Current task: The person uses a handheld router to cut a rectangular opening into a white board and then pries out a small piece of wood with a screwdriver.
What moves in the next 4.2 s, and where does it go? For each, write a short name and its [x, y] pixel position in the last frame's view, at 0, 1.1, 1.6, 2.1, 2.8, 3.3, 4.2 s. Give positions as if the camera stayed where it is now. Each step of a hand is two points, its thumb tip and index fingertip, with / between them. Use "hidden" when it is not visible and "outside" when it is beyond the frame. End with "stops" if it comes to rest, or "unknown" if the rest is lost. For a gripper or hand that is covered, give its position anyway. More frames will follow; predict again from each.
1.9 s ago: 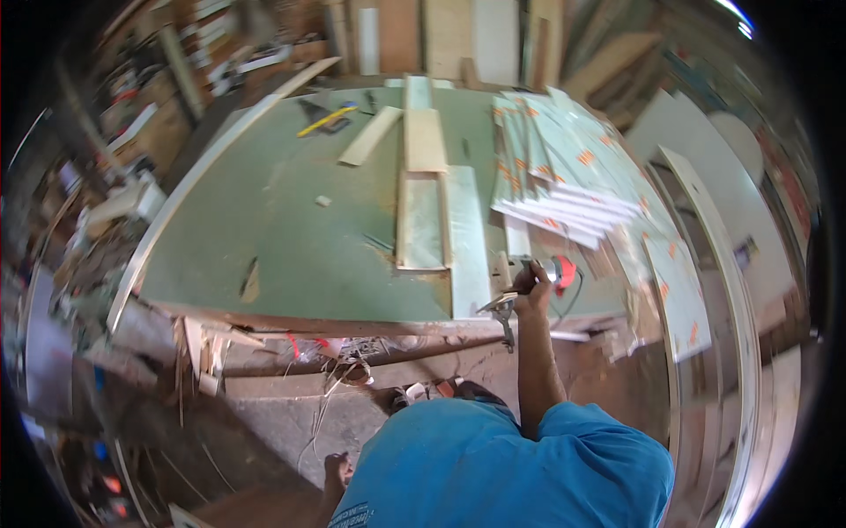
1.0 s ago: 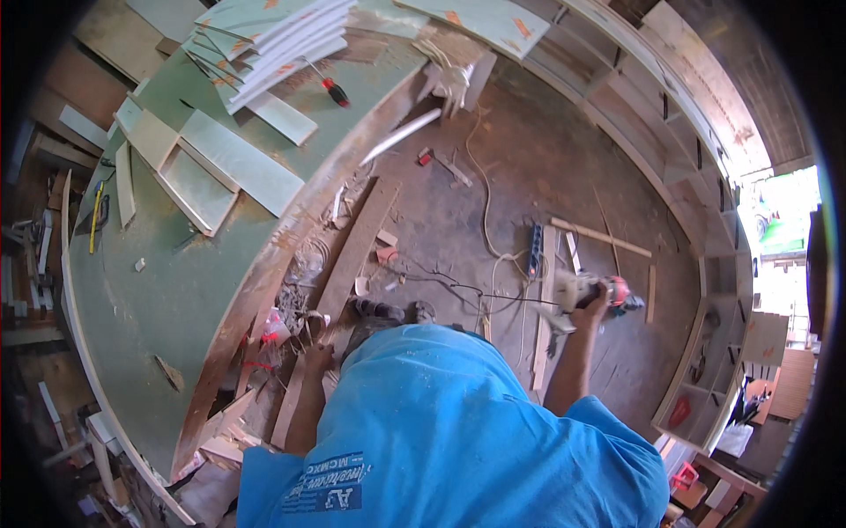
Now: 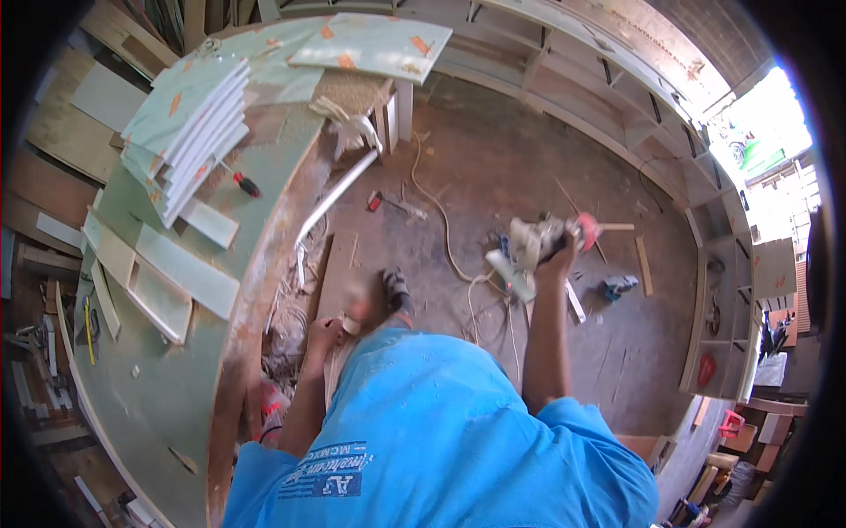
red and silver handheld router: [549, 240] [487, 86] [488, 72] [503, 78] [512, 89] [535, 69] [501, 59]
left hand: [333, 318]/[336, 328] [498, 64]/[481, 59] [507, 50]/[486, 47] [505, 39]/[504, 48] [495, 53]/[489, 61] [339, 80]/[334, 86] [331, 48]/[328, 53]
right hand: [565, 222]/[556, 218] [477, 91]/[476, 95] [477, 84]/[473, 88] [499, 86]/[491, 85] [510, 96]/[504, 94] [528, 64]/[531, 66] [495, 56]/[504, 58]

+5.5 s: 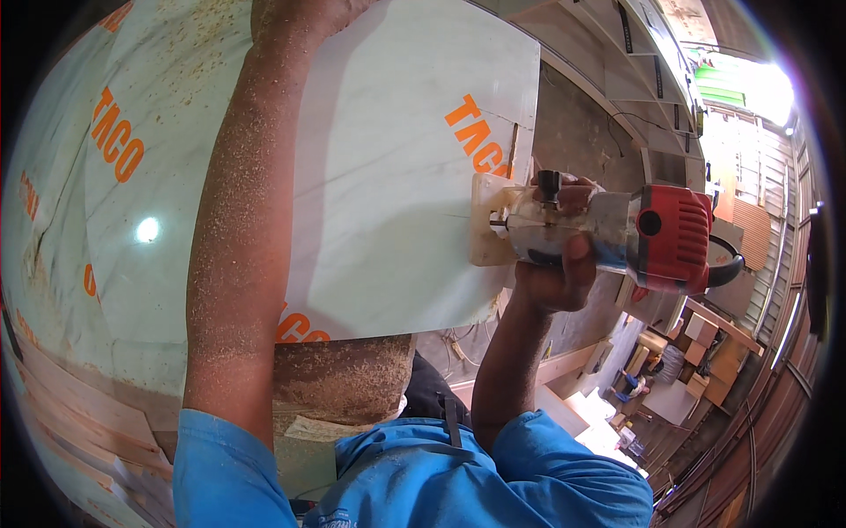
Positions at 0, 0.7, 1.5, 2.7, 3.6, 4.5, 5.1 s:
red and silver handheld router: [601, 230] [595, 224] [589, 224] [587, 185] [593, 120] [595, 98] [592, 102]
right hand: [570, 245]/[580, 180] [566, 243]/[574, 180] [555, 243]/[572, 180] [552, 195]/[575, 146] [566, 117]/[577, 88] [561, 90]/[582, 67] [556, 96]/[583, 71]

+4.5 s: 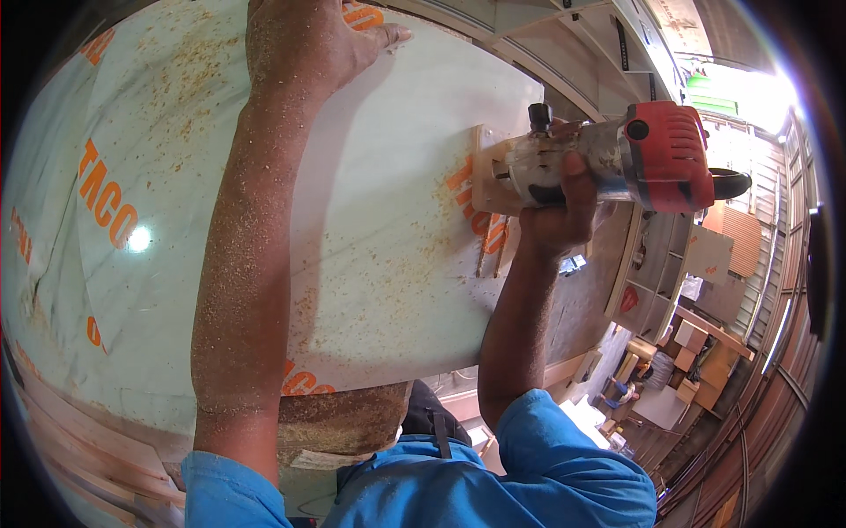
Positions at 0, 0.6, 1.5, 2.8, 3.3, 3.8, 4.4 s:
red and silver handheld router: [599, 162] [596, 167] [588, 230] [556, 309] [566, 299] [582, 249] [592, 185]
left hand: [390, 28]/[337, 9] [393, 29]/[337, 12] [394, 19]/[335, 9] [398, 16]/outside [397, 21]/[340, 7] [402, 21]/outside [400, 19]/outside
right hand: [566, 156]/[589, 125] [561, 163]/[589, 129] [553, 230]/[581, 186] [532, 325]/[557, 249] [534, 320]/[569, 241] [551, 259]/[574, 197] [570, 181]/[592, 144]

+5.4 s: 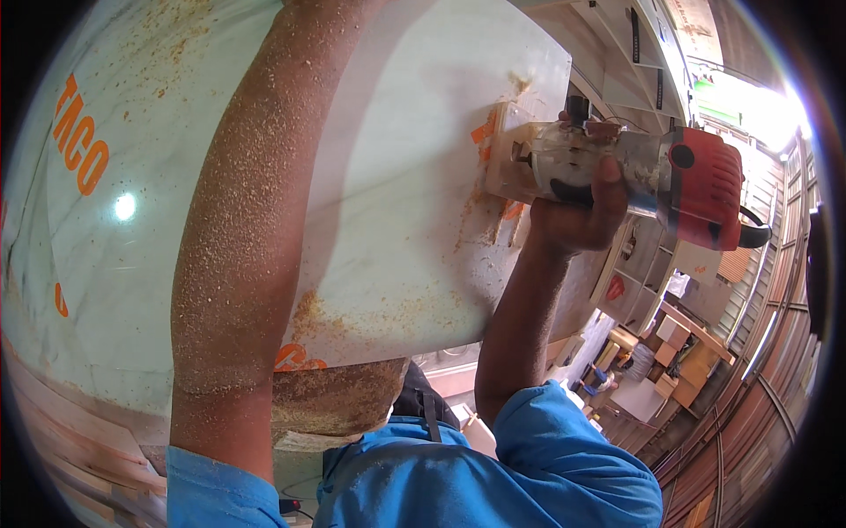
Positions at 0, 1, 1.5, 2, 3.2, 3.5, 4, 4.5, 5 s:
red and silver handheld router: [624, 170] [590, 283] [604, 241] [620, 181] [626, 149] [617, 184] [597, 257] [591, 275] [671, 221]
right hand: [607, 165]/[614, 123] [557, 296]/[596, 220] [577, 255]/[604, 185] [598, 183]/[606, 128] [607, 140]/[617, 105] [593, 175]/[605, 131] [569, 272]/[592, 200] [568, 292]/[581, 220] [667, 240]/[664, 180]

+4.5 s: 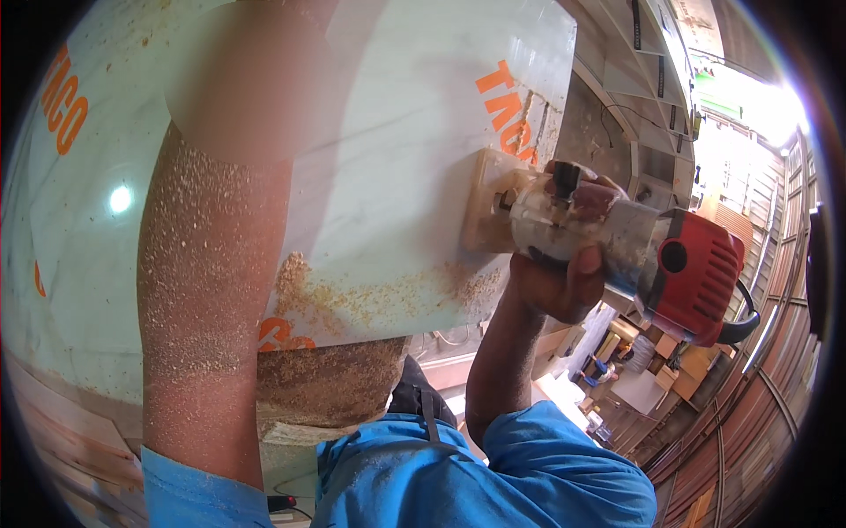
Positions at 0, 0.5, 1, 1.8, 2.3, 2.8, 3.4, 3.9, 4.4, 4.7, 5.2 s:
red and silver handheld router: [613, 239] [692, 185] [674, 134] [656, 122] [653, 113] [650, 110] stops
left hand: outside outside [520, 152]/[566, 55] [526, 131]/[547, 51] [530, 125]/[549, 50] [533, 125]/[544, 51] [526, 129]/[542, 60] [526, 126]/[547, 47] [521, 126]/[541, 54] [520, 127]/[539, 53] [523, 125]/[543, 47]
right hand: [591, 256]/[598, 181] [690, 204]/[682, 143] [659, 141]/[638, 88] [638, 115]/[641, 78] [636, 114]/[637, 74] [636, 110]/[641, 73] [630, 106]/[642, 71] stops

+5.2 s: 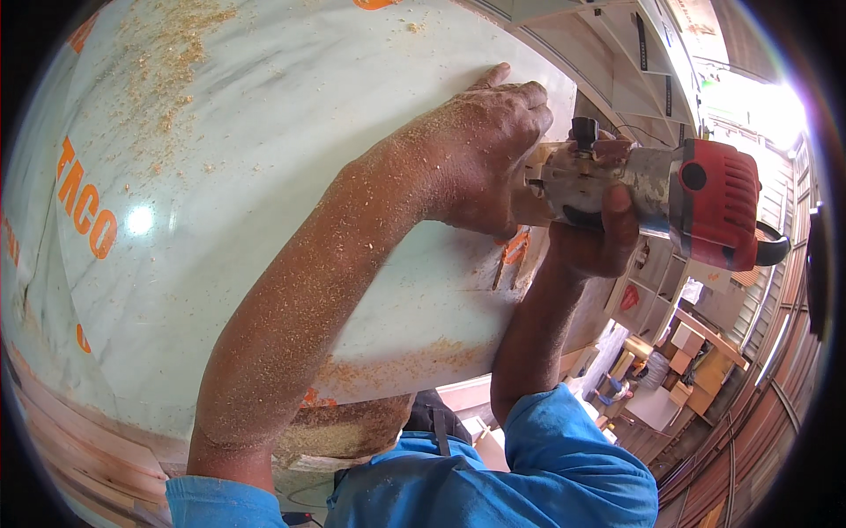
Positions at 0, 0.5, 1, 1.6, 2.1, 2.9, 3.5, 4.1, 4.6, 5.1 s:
red and silver handheld router: [637, 189] [637, 189] [638, 192] [639, 196] [639, 202] [641, 205] [640, 209] [640, 206] [642, 206] [645, 194]
left hand: [514, 211]/[537, 127] [517, 208]/[534, 131] [520, 207]/[538, 132] [516, 207]/[534, 140] [519, 206]/[536, 145] [533, 213]/[542, 134] [527, 216]/[544, 129] [525, 204]/[542, 130] [535, 202]/[542, 126] [534, 203]/[543, 130]
right hand: [615, 192]/[631, 141] [613, 192]/[625, 141] [620, 200]/[629, 141] [625, 204]/[632, 146] [622, 208]/[626, 151] [618, 214]/[627, 152] [616, 216]/[618, 154] [620, 218]/[625, 154] [619, 218]/[622, 154] [628, 205]/[624, 140]

